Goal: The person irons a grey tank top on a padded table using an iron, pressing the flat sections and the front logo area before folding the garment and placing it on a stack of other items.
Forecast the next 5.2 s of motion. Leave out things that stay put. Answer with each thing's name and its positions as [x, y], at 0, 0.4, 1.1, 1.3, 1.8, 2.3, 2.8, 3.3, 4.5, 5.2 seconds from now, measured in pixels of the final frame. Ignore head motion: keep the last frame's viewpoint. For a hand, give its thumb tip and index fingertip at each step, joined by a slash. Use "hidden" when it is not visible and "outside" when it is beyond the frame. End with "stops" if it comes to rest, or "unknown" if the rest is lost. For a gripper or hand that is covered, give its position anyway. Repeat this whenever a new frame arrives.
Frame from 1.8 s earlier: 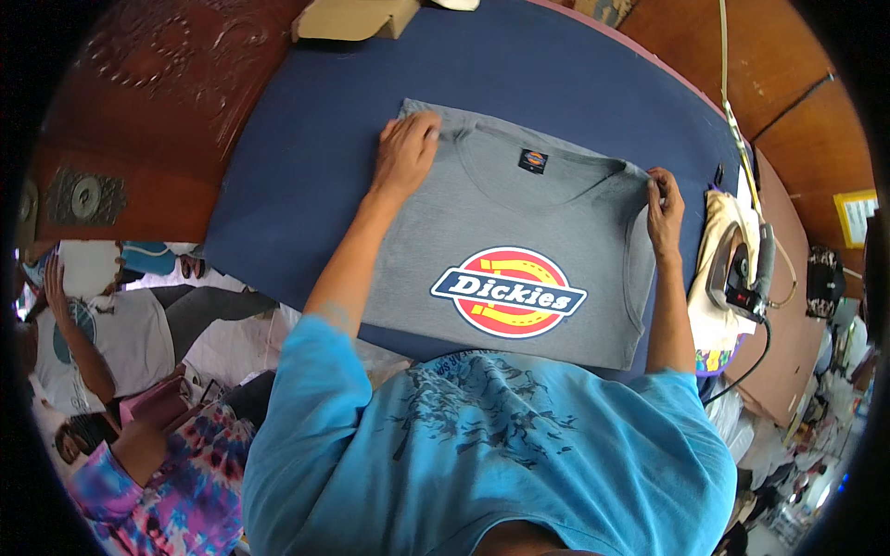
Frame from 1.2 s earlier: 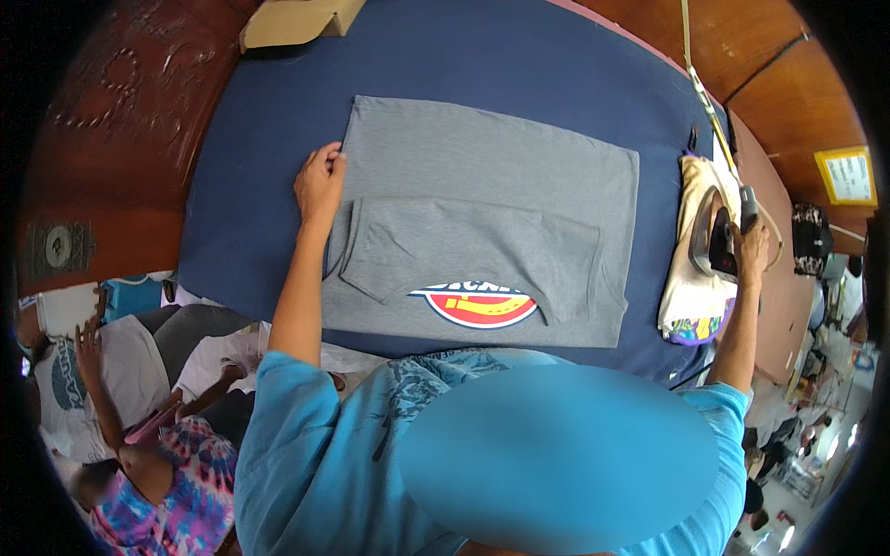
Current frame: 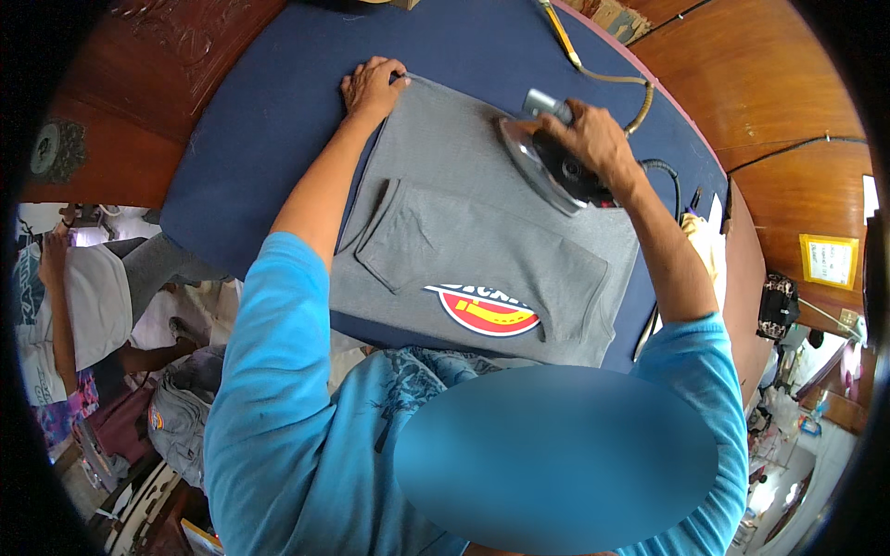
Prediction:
grey Dickies tank top: [480, 236] [469, 231] [483, 241] [483, 241] [483, 241] [483, 241] [483, 241] [483, 241] [486, 227] [510, 211]
black and silver steam iron: [552, 161] [467, 117] [463, 153] [466, 147] [608, 188] [630, 217] [602, 170] [655, 183] [708, 294] [708, 294]
left hand: [409, 82]/[400, 74] [395, 76]/[389, 75] [358, 112]/[357, 104] [383, 80]/[390, 73] [436, 109]/[427, 82] [426, 113]/[423, 83] [414, 113]/[414, 83] [412, 109]/[409, 74] [444, 102]/[440, 97] [353, 270]/[342, 261]
right hand: [542, 117]/[565, 120] [437, 73]/[467, 65] [429, 122]/[456, 104] [436, 108]/[464, 91] [608, 156]/[620, 141] [639, 198]/[649, 184] [595, 134]/[608, 125] [664, 155]/[676, 146] [638, 233]/[633, 224] [604, 327]/[615, 318]

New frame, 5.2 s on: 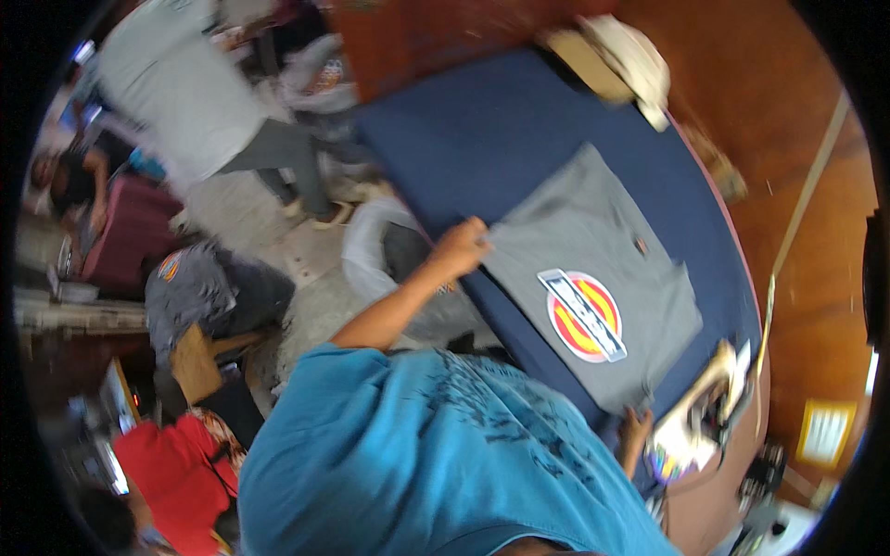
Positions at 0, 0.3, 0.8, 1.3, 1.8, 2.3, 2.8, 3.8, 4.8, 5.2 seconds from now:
grey Dickies tank top: [598, 285] [543, 270] [232, 287] [156, 288] [156, 258] [166, 244] [193, 215] [196, 139] [144, 22] [165, 9]
left hand: [490, 246]/[482, 237] [337, 217]/[345, 210] [170, 342]/[168, 339] [118, 350]/[114, 348] [119, 285]/[119, 283] [122, 283]/[121, 278] [129, 255]/[129, 252] [144, 174]/[145, 174] [107, 42]/[108, 41] [137, 50]/[137, 48]
right hand: [634, 406]/[643, 404] [776, 331]/[780, 304] [267, 166]/[262, 163] [145, 222]/[142, 225] [142, 206]/[138, 201] [173, 180]/[172, 177] [250, 132]/[252, 128] [250, 67]/[252, 66] outside outside

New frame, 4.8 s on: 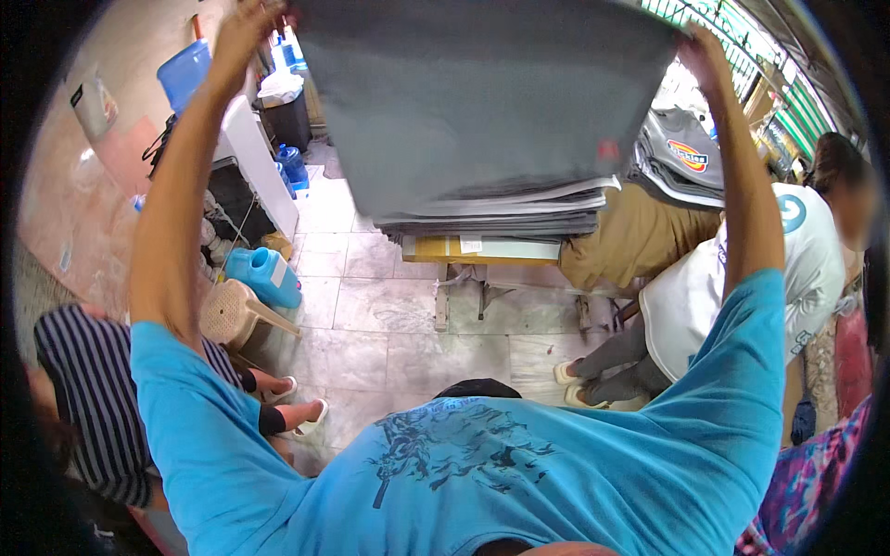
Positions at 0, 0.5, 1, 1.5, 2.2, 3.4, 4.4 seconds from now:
grey Dickies tank top: [480, 104] [497, 80] [489, 138] [489, 141] [510, 122] [510, 122] hidden
left hand: [287, 16]/[294, 15] [363, 115]/[366, 110] [438, 87]/[439, 74] [431, 88]/[432, 76] [509, 83]/[521, 71] [661, 127]/[681, 116] [799, 311]/[798, 345]
right hand: [696, 39]/[691, 38] [630, 107]/[627, 109] [534, 89]/[538, 77] [548, 80]/[554, 73] [577, 99]/[580, 91] [609, 388]/[616, 381] [579, 499]/[578, 503]

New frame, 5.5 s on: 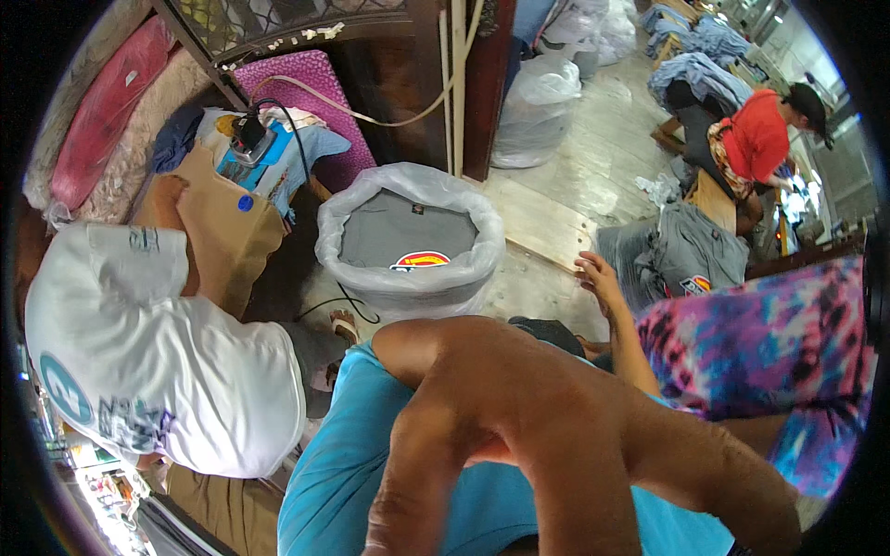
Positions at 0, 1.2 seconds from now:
left hand: outside [571, 85]/[565, 83]
right hand: [584, 263]/[580, 255] [655, 200]/[652, 202]

